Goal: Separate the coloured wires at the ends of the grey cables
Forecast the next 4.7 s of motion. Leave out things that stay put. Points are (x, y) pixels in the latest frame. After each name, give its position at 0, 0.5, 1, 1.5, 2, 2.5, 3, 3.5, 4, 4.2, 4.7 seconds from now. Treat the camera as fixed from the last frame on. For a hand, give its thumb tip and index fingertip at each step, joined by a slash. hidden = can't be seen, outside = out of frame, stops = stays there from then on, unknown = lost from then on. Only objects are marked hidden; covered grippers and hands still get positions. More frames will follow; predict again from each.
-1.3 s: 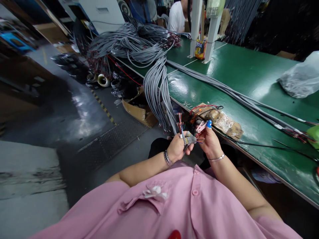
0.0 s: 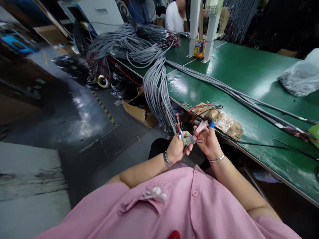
left hand: (194, 137)/(192, 142) (194, 137)/(190, 141) (195, 137)/(191, 141) (194, 136)/(191, 141) (193, 137)/(189, 142) (192, 139)/(188, 144) (194, 142)/(191, 148) (190, 139)/(191, 143) (192, 139)/(192, 145) (192, 140)/(192, 145) (190, 137)/(190, 141)
right hand: (210, 122)/(199, 125) (210, 123)/(200, 126) (207, 122)/(200, 124) (210, 122)/(201, 125) (207, 124)/(200, 126) (194, 137)/(193, 138) (193, 140)/(193, 140) stops

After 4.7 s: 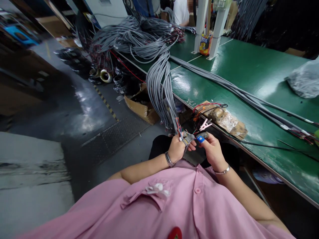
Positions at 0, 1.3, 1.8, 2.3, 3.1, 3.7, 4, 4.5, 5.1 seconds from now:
left hand: (194, 135)/(193, 139) (197, 142)/(194, 149) (199, 148)/(194, 153) (198, 145)/(193, 149) (195, 140)/(192, 147) (193, 138)/(191, 144) (192, 137)/(190, 143) (192, 137)/(190, 142) (197, 138)/(194, 141)
right hand: (199, 138)/(199, 139) (200, 142)/(200, 142) (200, 140)/(200, 142) (197, 142)/(198, 143) (197, 139)/(198, 140) (196, 142)/(197, 143) (196, 142)/(197, 144) (196, 141)/(198, 143) (211, 125)/(202, 130)

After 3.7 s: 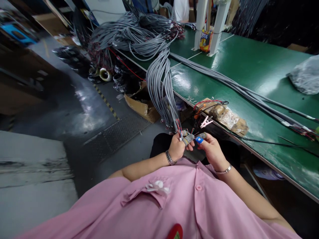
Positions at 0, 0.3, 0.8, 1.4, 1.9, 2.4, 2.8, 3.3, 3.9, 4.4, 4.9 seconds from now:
grey cable with coloured wire ends: (179, 135) (179, 135) (180, 135) (182, 132) stops
left hand: (194, 135)/(192, 141) (193, 134)/(191, 141) (193, 134)/(191, 139) (198, 134)/(195, 138) (201, 132)/(197, 136) (200, 135)/(196, 138) (200, 132)/(196, 137) (201, 132)/(196, 137) (199, 133)/(196, 138) (197, 129)/(193, 135) (198, 129)/(195, 133)
right hand: (197, 139)/(198, 140) (197, 139)/(198, 141) (197, 138)/(199, 140) (211, 122)/(203, 127) (214, 118)/(206, 122) (217, 119)/(206, 123) (214, 119)/(205, 122) stops

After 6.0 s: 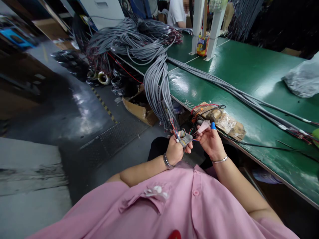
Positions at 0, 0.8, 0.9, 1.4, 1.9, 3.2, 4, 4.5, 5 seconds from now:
left hand: (191, 135)/(189, 140) (193, 134)/(191, 140) (191, 134)/(190, 140) (193, 131)/(189, 138) (193, 131)/(189, 137) (195, 141)/(192, 146) (193, 140)/(192, 147) (193, 141)/(192, 146) (194, 139)/(191, 144)
right hand: (213, 123)/(203, 126) (211, 124)/(203, 127) (213, 125)/(203, 128) (210, 124)/(205, 127) (209, 124)/(204, 125) (199, 137)/(198, 139) (197, 138)/(196, 140) (195, 139)/(195, 141) (213, 125)/(202, 130)

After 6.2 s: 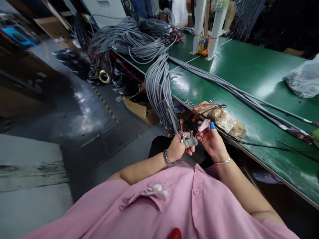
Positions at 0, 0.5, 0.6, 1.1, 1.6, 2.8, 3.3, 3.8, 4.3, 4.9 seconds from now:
left hand: (198, 139)/(195, 145) (199, 134)/(196, 141) (199, 134)/(196, 141) (199, 135)/(196, 141) (199, 136)/(195, 143) (196, 136)/(194, 142) (194, 132)/(193, 138) (197, 132)/(194, 139) (192, 137)/(190, 143) (193, 142)/(195, 143)
right hand: (211, 123)/(203, 127) (211, 122)/(201, 126) (211, 122)/(201, 125) (211, 121)/(203, 124) (213, 121)/(203, 125) (213, 122)/(203, 127) (207, 123)/(204, 128) (211, 121)/(205, 127) (204, 134)/(198, 136) (201, 142)/(199, 139)

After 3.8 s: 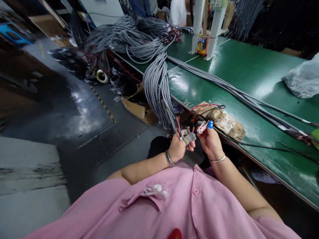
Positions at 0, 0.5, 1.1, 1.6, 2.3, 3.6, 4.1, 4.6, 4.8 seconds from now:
grey cable with coloured wire ends: (179, 135) (176, 138) (177, 141) (172, 155) (176, 155) (177, 140) stops
left hand: (196, 134)/(193, 140) (191, 138)/(189, 144) (192, 144)/(194, 144) (192, 165)/(199, 157) (194, 171)/(200, 152) (196, 147)/(192, 151) (196, 148)/(191, 153) (193, 145)/(190, 153) (193, 146)/(191, 154)
right hand: (210, 122)/(204, 128) (203, 135)/(197, 137) (200, 143)/(198, 140) (194, 166)/(190, 158) (196, 158)/(194, 159) (196, 143)/(198, 145) (193, 145)/(193, 142) (196, 144)/(196, 144) (196, 145)/(196, 146)

